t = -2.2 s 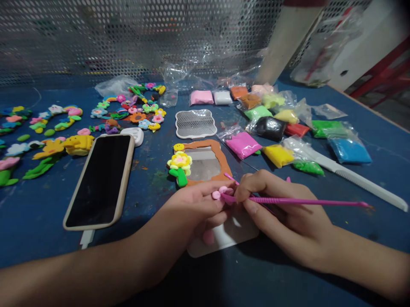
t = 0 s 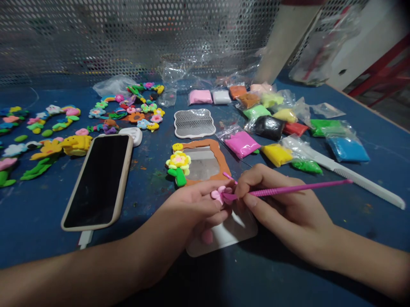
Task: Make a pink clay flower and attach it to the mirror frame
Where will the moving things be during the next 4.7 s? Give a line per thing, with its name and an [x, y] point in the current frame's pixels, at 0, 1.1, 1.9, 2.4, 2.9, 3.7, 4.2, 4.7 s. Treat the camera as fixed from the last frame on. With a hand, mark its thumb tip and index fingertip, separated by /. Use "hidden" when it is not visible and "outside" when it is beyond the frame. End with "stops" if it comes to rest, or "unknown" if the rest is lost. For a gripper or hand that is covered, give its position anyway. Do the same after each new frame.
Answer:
magenta flat-tipped sculpting tool: [284, 190] [281, 186] [280, 183] [280, 179] [277, 180] stops
left hand: [234, 201]/[242, 187] [229, 216]/[239, 193] [231, 197]/[246, 193] [230, 195]/[247, 194] [229, 194]/[246, 192] [230, 194]/[242, 200] [233, 197]/[243, 203] [231, 192]/[240, 204]
right hand: [244, 197]/[243, 207] [242, 193]/[238, 204] [239, 190]/[234, 200] [246, 189]/[240, 202] [241, 189]/[238, 202] [238, 189]/[234, 201] [242, 189]/[238, 202] [240, 195]/[238, 208]

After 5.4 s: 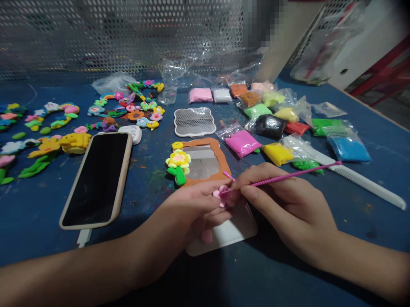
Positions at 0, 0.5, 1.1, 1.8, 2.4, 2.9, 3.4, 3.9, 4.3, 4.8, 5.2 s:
magenta flat-tipped sculpting tool: [279, 178] [278, 182] [278, 184] [284, 178] [281, 188] [277, 183] [275, 182] [283, 181] [282, 181] [277, 181] [283, 182]
left hand: [233, 199]/[241, 205] [232, 209]/[235, 209] [234, 207]/[243, 205] [234, 202]/[235, 177] [237, 206]/[247, 186] [236, 205]/[251, 184] [237, 197]/[244, 181] [233, 193]/[241, 182] [234, 194]/[241, 180] [236, 197]/[243, 183] [234, 198]/[242, 186]
right hand: [240, 188]/[237, 201] [240, 192]/[236, 203] [241, 194]/[238, 207] [250, 186]/[244, 194] [244, 195]/[236, 203] [243, 193]/[234, 201] [243, 192]/[237, 203] [246, 191]/[240, 204] [246, 190]/[240, 200] [245, 193]/[242, 205] [247, 192]/[243, 205]

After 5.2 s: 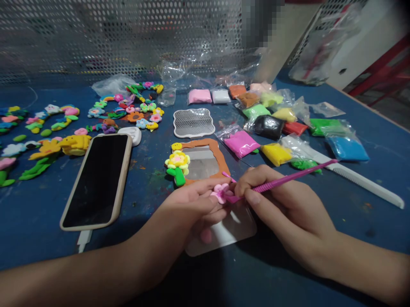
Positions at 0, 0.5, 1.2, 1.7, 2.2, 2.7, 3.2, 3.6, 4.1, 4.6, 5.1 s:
pink clay flower: [221, 193] [220, 193] [221, 198] [223, 205] [223, 208] stops
magenta flat-tipped sculpting tool: [279, 182] [302, 181] [298, 172] [303, 176] [253, 189] [259, 200] [251, 205] [247, 206] [242, 206] [246, 197] [243, 197]
left hand: [232, 198]/[240, 186] [228, 203]/[233, 182] [245, 209]/[246, 197] [255, 224]/[253, 199] [243, 230]/[246, 215] [239, 234]/[250, 220] [240, 232]/[247, 219] [239, 232]/[249, 219] [248, 229]/[253, 218] [252, 233]/[252, 222] [260, 233]/[256, 218]
right hand: [245, 192]/[241, 205] [256, 191]/[248, 193] [258, 186]/[254, 191] [252, 194]/[249, 208] [236, 205]/[228, 217] [235, 212]/[229, 221] [235, 211]/[233, 224] [239, 211]/[234, 225] [238, 212]/[231, 223] [237, 210]/[228, 219] [238, 213]/[228, 220]

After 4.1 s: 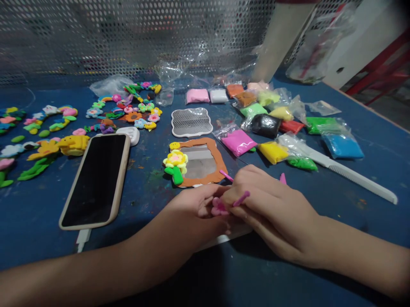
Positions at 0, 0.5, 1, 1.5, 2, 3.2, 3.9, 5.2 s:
pink clay flower: [219, 206] [219, 207] [219, 208] [219, 208] [223, 207] [218, 191] [220, 197] [226, 190]
magenta flat-tipped sculpting tool: [238, 202] [241, 193] [238, 194] [243, 199] [266, 181] [276, 131] [240, 161] [240, 156]
left hand: [244, 225]/[248, 214] [247, 228]/[247, 218] [255, 228]/[251, 214] [235, 234]/[245, 221] [243, 229]/[255, 209] [229, 192]/[233, 180] [238, 209]/[225, 174] [240, 199]/[225, 208]
right hand: [233, 208]/[227, 220] [232, 206]/[224, 215] [234, 209]/[224, 217] [235, 208]/[228, 220] [242, 197]/[239, 213] [263, 140]/[267, 161] [242, 175]/[237, 177] [231, 185]/[234, 194]

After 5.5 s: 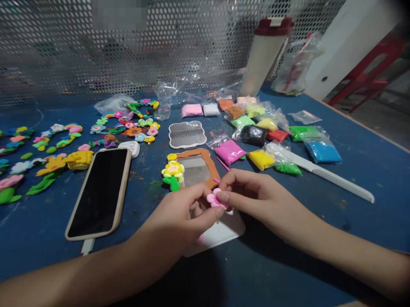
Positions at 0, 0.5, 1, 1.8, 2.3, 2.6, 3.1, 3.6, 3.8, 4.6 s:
pink clay flower: [217, 200] [216, 199] [206, 188] [206, 194] [211, 197] [210, 192] [208, 194] stops
magenta flat-tipped sculpting tool: [224, 165] [224, 165] [224, 165] [234, 176] [239, 177] [253, 152] [247, 181] [245, 182] [241, 183] [245, 184]
pink plastic clay knife: [284, 233] [284, 233] [284, 233] [284, 233] [270, 222] [275, 209] stops
left hand: [225, 207]/[213, 216] [218, 177]/[231, 191] [200, 172]/[220, 179] [220, 201]/[222, 192] [212, 183]/[227, 192] [201, 180]/[219, 184] [214, 195]/[229, 188] [217, 194]/[229, 186] stops
right hand: [215, 194]/[220, 200] [217, 197]/[220, 196] [239, 165]/[232, 174] [241, 178]/[241, 179] [249, 182]/[249, 185] [244, 169]/[246, 174] [232, 192]/[230, 202] [230, 194]/[223, 201] [230, 193]/[224, 201] [231, 195]/[226, 204]

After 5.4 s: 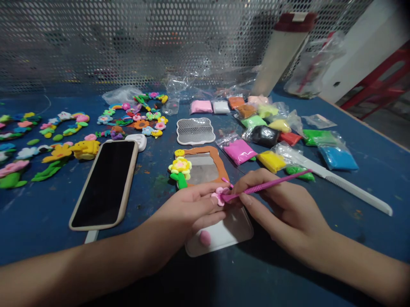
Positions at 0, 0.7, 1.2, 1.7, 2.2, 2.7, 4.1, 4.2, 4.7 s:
pink clay flower: [220, 196] [220, 195] [219, 195] [226, 201] [227, 204] [230, 206] [227, 201] [225, 200] [220, 199]
magenta flat-tipped sculpting tool: [265, 185] [305, 173] [274, 193] [282, 194] stops
bag of peach clay: [258, 101] [258, 101] [258, 101] [258, 101] [258, 101] [258, 101] [260, 92] [268, 89] [260, 143]
bag of bright yellow clay: [272, 161] [272, 161] [272, 161] [272, 161] [274, 159] [286, 160] stops
left hand: [232, 197]/[241, 189] [230, 204]/[235, 185] [236, 199]/[236, 189] [236, 192]/[242, 202] [236, 189]/[243, 202] [239, 192]/[250, 208] [240, 185]/[243, 200] [236, 186]/[242, 200] [221, 181]/[239, 194]
right hand: [245, 195]/[242, 206] [262, 182]/[256, 185] [268, 175]/[258, 180] [303, 136]/[294, 131] [282, 156]/[289, 163] [304, 115]/[311, 99] [262, 87]/[265, 83] [271, 84]/[274, 80] [295, 147]/[276, 141]

